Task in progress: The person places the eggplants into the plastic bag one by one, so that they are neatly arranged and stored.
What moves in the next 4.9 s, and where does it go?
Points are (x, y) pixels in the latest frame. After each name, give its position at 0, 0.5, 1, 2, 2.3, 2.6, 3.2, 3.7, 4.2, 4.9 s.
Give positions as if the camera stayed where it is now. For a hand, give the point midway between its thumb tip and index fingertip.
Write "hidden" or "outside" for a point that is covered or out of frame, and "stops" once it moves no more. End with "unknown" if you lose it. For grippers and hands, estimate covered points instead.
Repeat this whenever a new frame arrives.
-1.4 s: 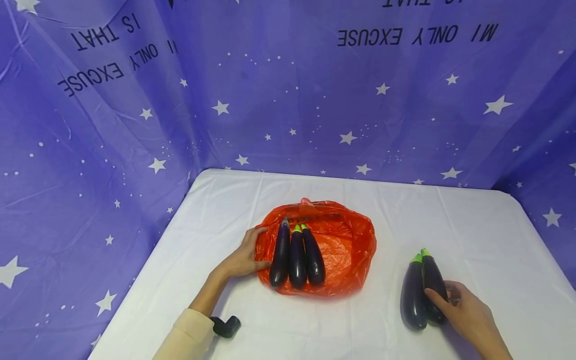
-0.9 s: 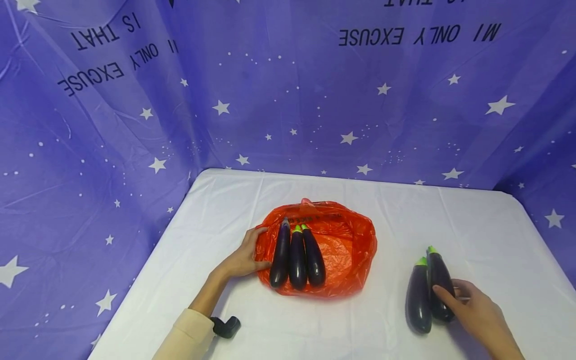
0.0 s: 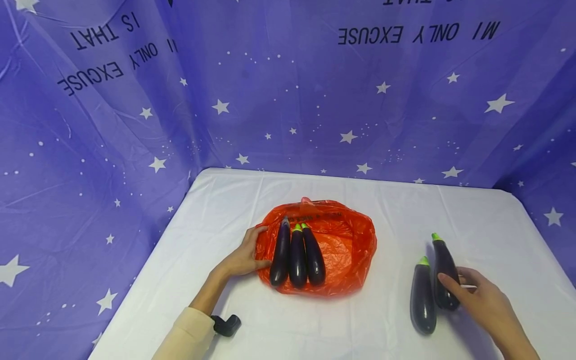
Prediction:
dark purple eggplant with green stem: (445, 273) (429, 251) (396, 232) (335, 244) (331, 246) (328, 248) stops
right hand: (450, 273) (431, 251) (396, 232) (336, 246) (332, 251) (328, 253) (326, 257) (328, 254) (360, 242) (428, 263)

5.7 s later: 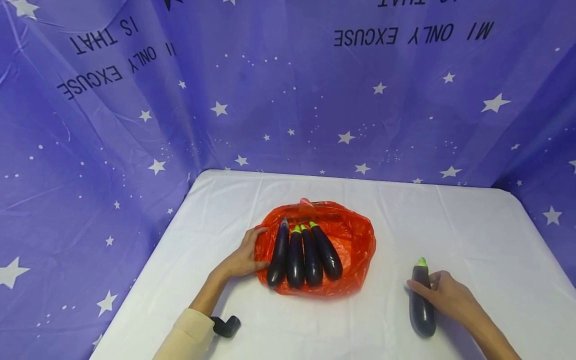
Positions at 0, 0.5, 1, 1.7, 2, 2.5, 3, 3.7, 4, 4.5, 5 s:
dark purple eggplant with green stem: (421, 299) (421, 288) (415, 274) (398, 260) (380, 254) (351, 248) (343, 248) (340, 249) stops
right hand: (423, 285) (425, 276) (421, 255) (397, 241) (374, 237) (347, 237) (341, 237) (338, 239) stops

